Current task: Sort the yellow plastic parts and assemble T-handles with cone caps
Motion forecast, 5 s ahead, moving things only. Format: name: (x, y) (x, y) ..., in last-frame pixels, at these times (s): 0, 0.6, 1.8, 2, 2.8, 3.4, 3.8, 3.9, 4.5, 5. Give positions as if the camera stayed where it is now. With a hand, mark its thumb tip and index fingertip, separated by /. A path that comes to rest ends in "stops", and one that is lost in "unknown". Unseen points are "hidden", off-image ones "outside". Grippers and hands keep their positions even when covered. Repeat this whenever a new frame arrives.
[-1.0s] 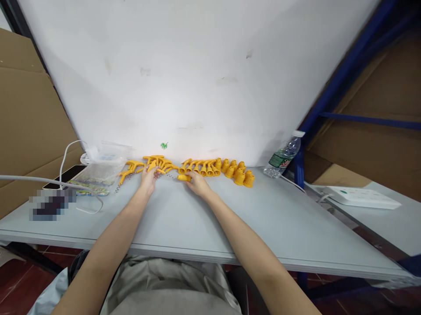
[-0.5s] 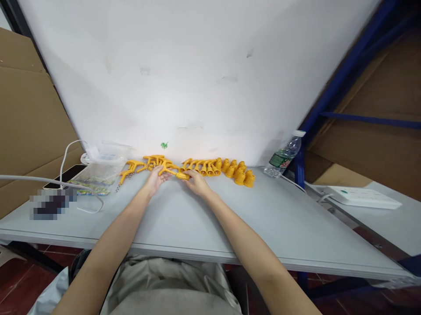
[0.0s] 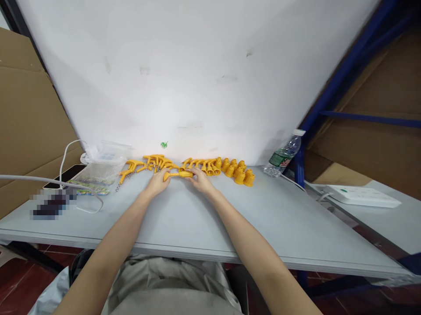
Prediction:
right hand: (186, 177)/(183, 171) (190, 166)/(193, 178) (189, 174)/(187, 166) (189, 174)/(187, 166) (189, 168)/(189, 175) (189, 171)/(190, 177) (190, 165)/(191, 179) (190, 164)/(191, 179) (188, 169)/(186, 173) (188, 167)/(185, 173)

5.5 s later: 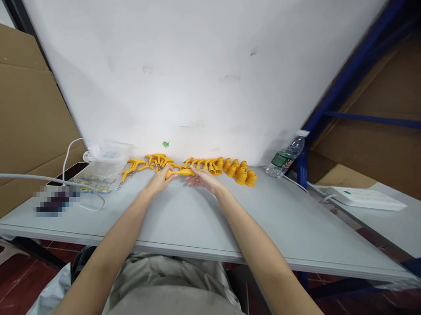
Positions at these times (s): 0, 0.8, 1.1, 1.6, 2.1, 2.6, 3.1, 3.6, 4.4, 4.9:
yellow T-handle corkscrew: (172, 173) (173, 173) (173, 172) (192, 159) stops
yellow cone cap: (187, 172) (187, 172) (188, 172) (186, 161) (182, 164) (182, 167) stops
left hand: (175, 175)/(174, 172) (175, 176)/(174, 171) (175, 174)/(173, 166) (170, 169)/(169, 161) (171, 171)/(171, 163) (172, 172)/(172, 165) (171, 172)/(172, 166) (171, 172)/(172, 166) (172, 174)/(173, 169) (172, 175)/(173, 169)
right hand: (190, 166)/(186, 173) (190, 165)/(186, 173) (190, 166)/(185, 171) (184, 163)/(184, 157) (177, 168)/(175, 164) (178, 168)/(178, 164) (178, 167)/(180, 165) (179, 167)/(182, 163) (180, 168)/(184, 166) (202, 166)/(201, 162)

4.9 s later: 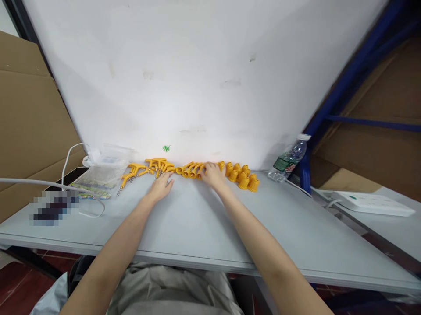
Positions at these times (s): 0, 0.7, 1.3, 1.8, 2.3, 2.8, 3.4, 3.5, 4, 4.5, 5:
yellow T-handle corkscrew: (127, 177) (127, 177) (127, 177) (126, 179) (132, 170) (138, 160) (164, 180) (165, 180) (169, 182) (172, 176) (172, 178)
yellow cone cap: (233, 176) (219, 180) (200, 182) (200, 181) (200, 181) (198, 181) (192, 178) (192, 178) (185, 180) stops
left hand: (172, 180)/(174, 174) (172, 182)/(174, 180) (152, 168)/(155, 165) (136, 171)/(133, 170) unknown
right hand: (203, 171)/(202, 167) (217, 181)/(216, 176) (194, 185)/(200, 186) (195, 186)/(200, 186) (194, 185)/(200, 186) (196, 184)/(195, 179) (193, 181)/(191, 176) (193, 181)/(191, 176) (188, 183)/(183, 177) (187, 180)/(188, 172) (189, 175)/(191, 180)

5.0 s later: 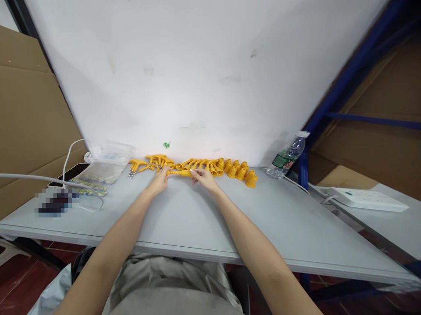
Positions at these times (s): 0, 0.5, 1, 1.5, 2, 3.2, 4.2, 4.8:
yellow T-handle corkscrew: (172, 173) (172, 171) (172, 171) (172, 171) (172, 171) (172, 170) (175, 172) (214, 158)
yellow cone cap: (185, 173) (186, 171) (186, 170) (184, 171) (184, 171) (186, 170) (189, 172) (220, 169)
right hand: (188, 170)/(191, 176) (188, 172)/(190, 172) (189, 170)/(188, 165) (188, 172)/(187, 166) (188, 170)/(187, 170) (190, 165)/(191, 174) (193, 165)/(188, 171) (215, 166)/(219, 162)

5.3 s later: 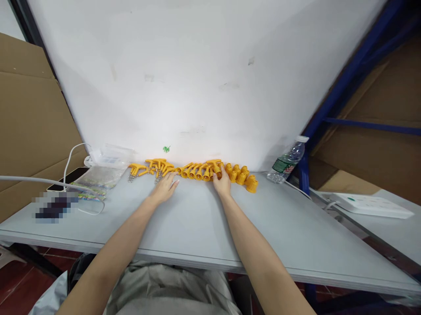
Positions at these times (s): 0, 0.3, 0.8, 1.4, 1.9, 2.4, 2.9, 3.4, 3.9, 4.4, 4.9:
yellow cone cap: hidden hidden hidden hidden hidden (232, 178) (232, 178) (215, 174) (194, 179) stops
left hand: (177, 181)/(179, 174) (177, 181)/(180, 174) (177, 181)/(179, 175) (177, 181)/(179, 175) (177, 182)/(179, 175) (177, 183)/(179, 177) (176, 186)/(178, 189) (176, 186)/(178, 190) (155, 168)/(157, 166) (150, 165)/(148, 160) (147, 162)/(149, 158)
right hand: (214, 173)/(219, 166) (215, 173)/(219, 167) (214, 173)/(219, 166) (212, 172)/(216, 169) (221, 170)/(224, 167) (247, 181)/(257, 178) (237, 180)/(244, 175) (212, 170)/(214, 165) (191, 181)/(191, 175) (190, 184)/(191, 178) (189, 184)/(190, 179)

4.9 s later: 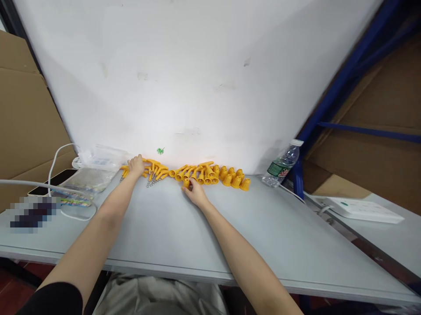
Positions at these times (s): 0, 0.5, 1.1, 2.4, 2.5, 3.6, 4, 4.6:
yellow T-handle corkscrew: (144, 162) (148, 161) (152, 173) (155, 174) (155, 174) (164, 180) stops
left hand: (140, 164)/(142, 160) (150, 165)/(144, 159) (160, 172)/(152, 167) (162, 174)/(153, 167) (162, 174)/(153, 167) (163, 184)/(165, 178) (164, 183)/(164, 177) (169, 181)/(167, 177)
right hand: (183, 188)/(184, 182) (183, 186)/(183, 178) (182, 185)/(180, 178) (185, 182)/(181, 174) (185, 182)/(181, 175) (182, 181)/(182, 179) (184, 177)/(182, 176) (184, 177)/(182, 175)

